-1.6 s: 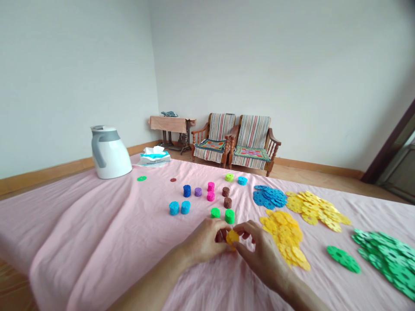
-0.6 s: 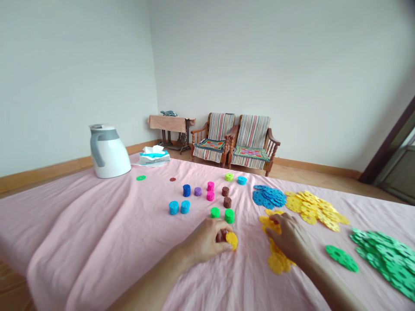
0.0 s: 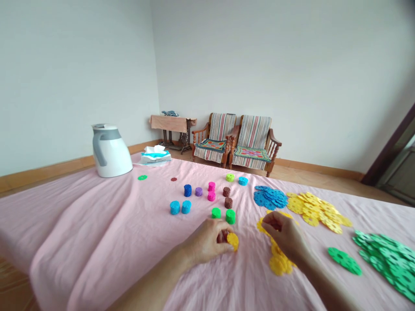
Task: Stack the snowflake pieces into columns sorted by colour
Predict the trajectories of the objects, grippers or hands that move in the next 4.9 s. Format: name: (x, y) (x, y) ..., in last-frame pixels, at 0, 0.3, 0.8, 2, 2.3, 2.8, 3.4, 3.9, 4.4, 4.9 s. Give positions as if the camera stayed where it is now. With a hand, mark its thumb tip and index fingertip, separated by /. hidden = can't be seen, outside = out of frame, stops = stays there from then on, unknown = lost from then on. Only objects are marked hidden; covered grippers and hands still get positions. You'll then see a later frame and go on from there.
yellow snowflake piece: hidden hidden hidden hidden hidden hidden (259, 246) (262, 246) (235, 236) hidden
right hand: (262, 225)/(263, 228) (236, 235)/(239, 238) (242, 238)/(242, 242) (275, 216)/(271, 221) (265, 226)/(265, 232) (265, 241)/(261, 235) (264, 238)/(261, 237) (267, 249)/(263, 245) (238, 232)/(242, 237) (244, 229)/(246, 235)

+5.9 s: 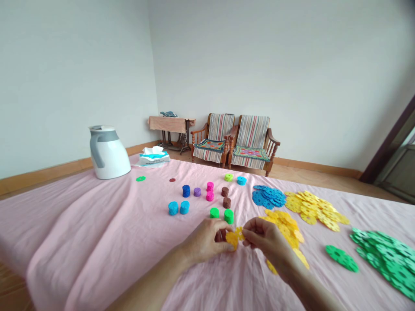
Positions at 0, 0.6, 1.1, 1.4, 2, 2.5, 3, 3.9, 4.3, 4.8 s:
yellow snowflake piece: hidden hidden hidden hidden hidden hidden (243, 233) (231, 236) hidden hidden
right hand: (241, 231)/(245, 235) (235, 232)/(238, 235) (242, 245)/(237, 246) (243, 246)/(236, 246) (273, 238)/(268, 233) (269, 233)/(267, 232) (245, 228)/(247, 231) (240, 228)/(242, 230) (270, 253)/(264, 250) (275, 259)/(271, 261)

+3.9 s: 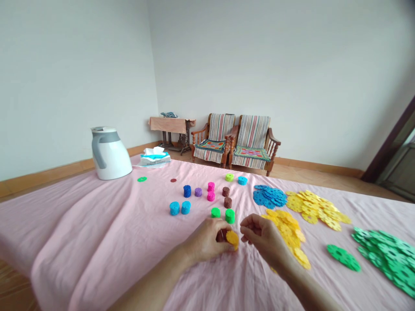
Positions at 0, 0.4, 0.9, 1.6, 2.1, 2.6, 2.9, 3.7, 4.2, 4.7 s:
right hand: (241, 227)/(243, 230) (271, 252)/(265, 249) (276, 258)/(272, 261) (234, 228)/(236, 234) (258, 214)/(258, 218) (265, 222)/(257, 220) (264, 216)/(259, 219) (236, 232)/(239, 241) (244, 241)/(242, 250) (245, 246)/(238, 253)

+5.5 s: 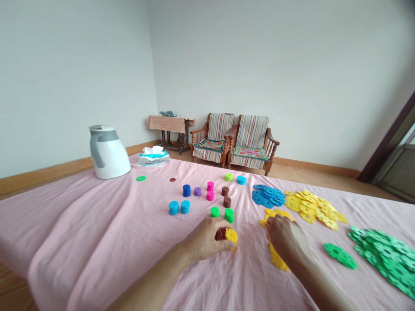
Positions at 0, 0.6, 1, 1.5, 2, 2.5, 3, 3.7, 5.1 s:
yellow snowflake piece: hidden (245, 225) (231, 233) hidden hidden hidden hidden hidden hidden
yellow snowflake piece: hidden hidden hidden hidden hidden hidden (245, 224) (231, 234) hidden
left hand: (237, 249)/(235, 242) (238, 247)/(234, 243) (238, 248)/(234, 243) (239, 249)/(235, 243) (238, 248)/(235, 243) (236, 250)/(237, 238) (240, 248)/(236, 241) (234, 252)/(235, 234) (233, 238)/(226, 229)
right hand: (271, 225)/(269, 231) (246, 221)/(248, 228) (233, 230)/(235, 235) (266, 211)/(265, 214) (264, 224)/(261, 222) (264, 224)/(262, 223) (248, 220)/(250, 227) (243, 231)/(240, 234) (265, 226)/(257, 227)

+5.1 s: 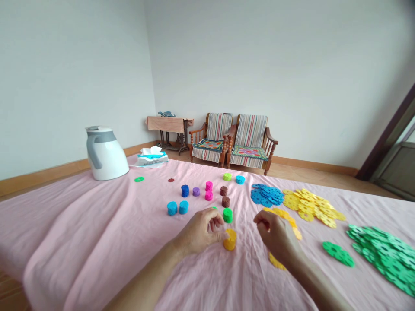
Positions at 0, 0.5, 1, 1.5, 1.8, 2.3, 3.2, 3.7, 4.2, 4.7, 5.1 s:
yellow snowflake piece: hidden hidden hidden (246, 224) (230, 233) hidden hidden hidden hidden hidden hidden
yellow snowflake piece: hidden hidden hidden hidden hidden hidden hidden hidden (251, 230) (229, 231) hidden
left hand: (231, 238)/(224, 229) (236, 248)/(234, 230) (235, 248)/(235, 234) (237, 247)/(236, 233) (238, 247)/(233, 240) stops
right hand: (263, 226)/(255, 227) (272, 226)/(268, 222) (272, 227)/(271, 225) (248, 219)/(250, 224) (234, 228)/(236, 233) (252, 222)/(255, 228) (279, 243)/(272, 237) (270, 237)/(270, 237) (253, 226)/(258, 231) (233, 227)/(237, 237) (250, 222)/(252, 228)

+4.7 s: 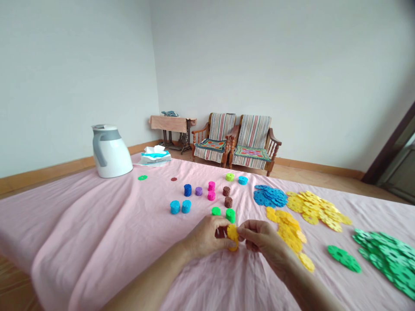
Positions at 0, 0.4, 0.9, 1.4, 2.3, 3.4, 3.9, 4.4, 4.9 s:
yellow snowflake piece: hidden (262, 235) (264, 235) (233, 231) hidden hidden hidden hidden hidden
left hand: (242, 247)/(237, 241) (240, 249)/(238, 238) (239, 249)/(238, 238) (242, 248)/(235, 242) (235, 246)/(236, 242) (233, 241)/(232, 228) (235, 241)/(233, 230) (237, 243)/(235, 231) (235, 241)/(236, 232)
right hand: (236, 227)/(240, 237) (253, 222)/(255, 229) (265, 233)/(265, 233) (236, 226)/(240, 232) (234, 233)/(236, 225) (252, 240)/(244, 244) (251, 240)/(244, 243) (252, 247)/(245, 256) (250, 247)/(242, 255)

